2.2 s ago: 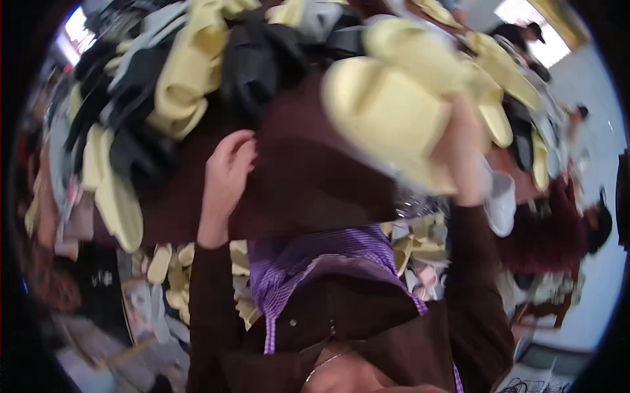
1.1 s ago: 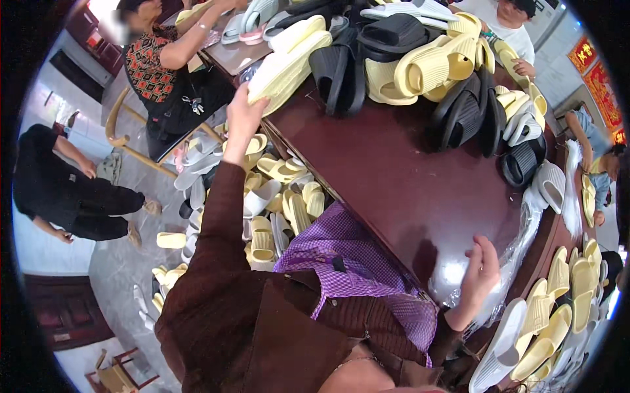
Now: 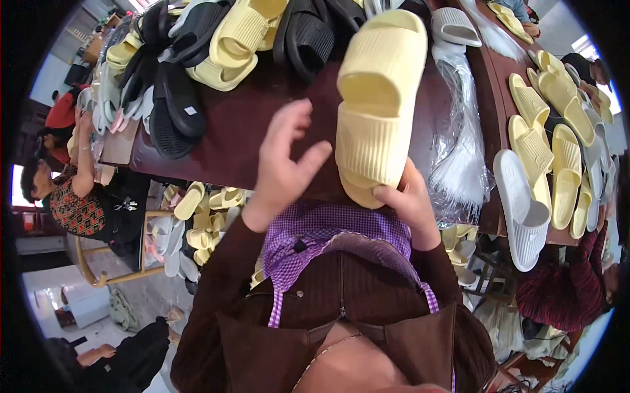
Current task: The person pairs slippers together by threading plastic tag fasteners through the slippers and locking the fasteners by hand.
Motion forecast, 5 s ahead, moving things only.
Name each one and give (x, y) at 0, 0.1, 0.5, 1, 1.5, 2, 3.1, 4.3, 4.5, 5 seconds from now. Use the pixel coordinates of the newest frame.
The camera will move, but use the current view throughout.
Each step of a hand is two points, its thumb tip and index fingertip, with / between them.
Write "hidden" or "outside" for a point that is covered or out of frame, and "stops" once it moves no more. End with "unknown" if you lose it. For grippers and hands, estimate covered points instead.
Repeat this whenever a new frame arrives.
yellow ribbed slipper: (382, 84) (349, 87) (274, 97) (201, 117) (301, 137) (318, 143) (312, 136) stops
yellow ribbed slipper: (374, 142) (359, 150) (322, 137) (331, 152) (394, 143) (372, 146) stops
thin plastic tag fastener: hidden hidden hidden hidden hidden hidden hidden (433, 177) (419, 182) (361, 210)
left hand: (328, 150)/(315, 111) (321, 128)/(302, 86) (266, 109)/(239, 89) (188, 122)/(168, 115) (282, 118)/(280, 83) (336, 123)/(342, 98) (440, 155)/(434, 152) (420, 195)/(418, 196) (400, 206)/(401, 207) (334, 235)/(337, 234)
right hand: (379, 186)/(381, 149) (376, 200)/(374, 159) (349, 196)/(358, 162) (398, 175)/(400, 159) (409, 62)/(408, 52) (472, 151)/(473, 142) (465, 186)/(468, 177) (448, 162)/(447, 147) (447, 158)/(448, 140) (449, 154)/(456, 133)

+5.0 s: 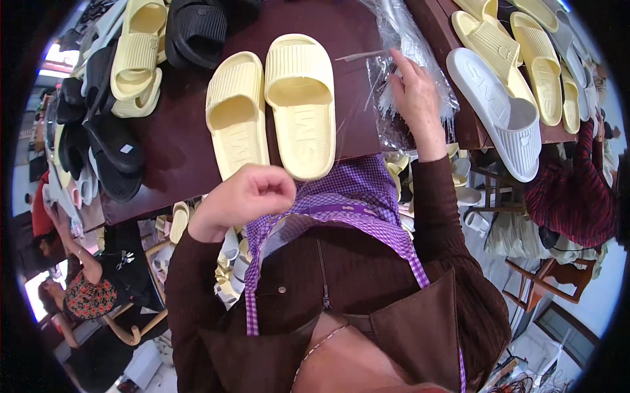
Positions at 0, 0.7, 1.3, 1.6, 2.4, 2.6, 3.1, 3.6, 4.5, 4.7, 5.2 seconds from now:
thin plastic tag fastener: (308, 175) (271, 173) (285, 139) (293, 119) (294, 206) (291, 202) (282, 140) (291, 81) (260, 77) (261, 75) (263, 36)
left hand: (288, 212)/(291, 210) (240, 218)/(241, 216) (219, 133)/(228, 121) (283, 139)/(286, 123) (280, 222)/(273, 216) (277, 217)/(270, 214) (276, 156)/(269, 161) (277, 118)/(269, 126) (265, 114)/(259, 112) (262, 113)/(256, 110) (264, 35)/(268, 27)
right hand: (395, 76)/(393, 52) (321, 136)/(309, 127) (324, 76)/(323, 87) (297, 84)/(298, 94) (306, 173)/(313, 191) (302, 172)/(310, 189) (295, 126)/(297, 139) (318, 32)/(331, 35) (248, 46)/(248, 44) (259, 34)/(259, 32) (268, 31)/(263, 25)

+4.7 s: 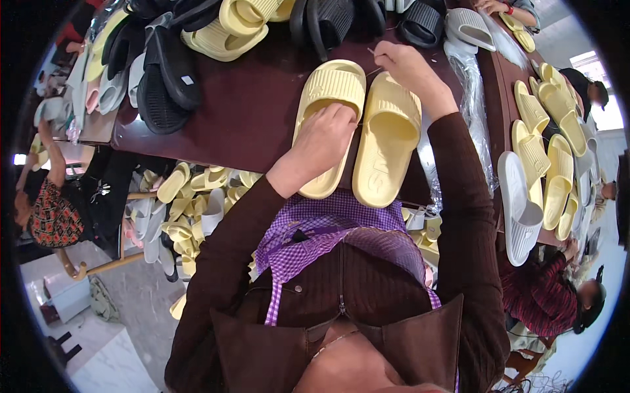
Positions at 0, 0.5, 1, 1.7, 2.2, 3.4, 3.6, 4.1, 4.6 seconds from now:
thin plastic tag fastener: (366, 96) (390, 68) (393, 67) (388, 73) (388, 75) (386, 75) (386, 73) (391, 72) (388, 67)
left hand: (354, 130)/(351, 124) (395, 68)/(399, 62) (391, 66)/(390, 67) (387, 66)/(391, 67) (385, 68)/(388, 70) (382, 67)/(387, 70) (385, 68)/(388, 70) (387, 68)/(390, 66) (334, 57)/(337, 56)
right hand: (379, 59)/(379, 57) (400, 67)/(401, 60) (413, 71)/(411, 65) (404, 80)/(402, 74) (401, 79)/(398, 75) unknown

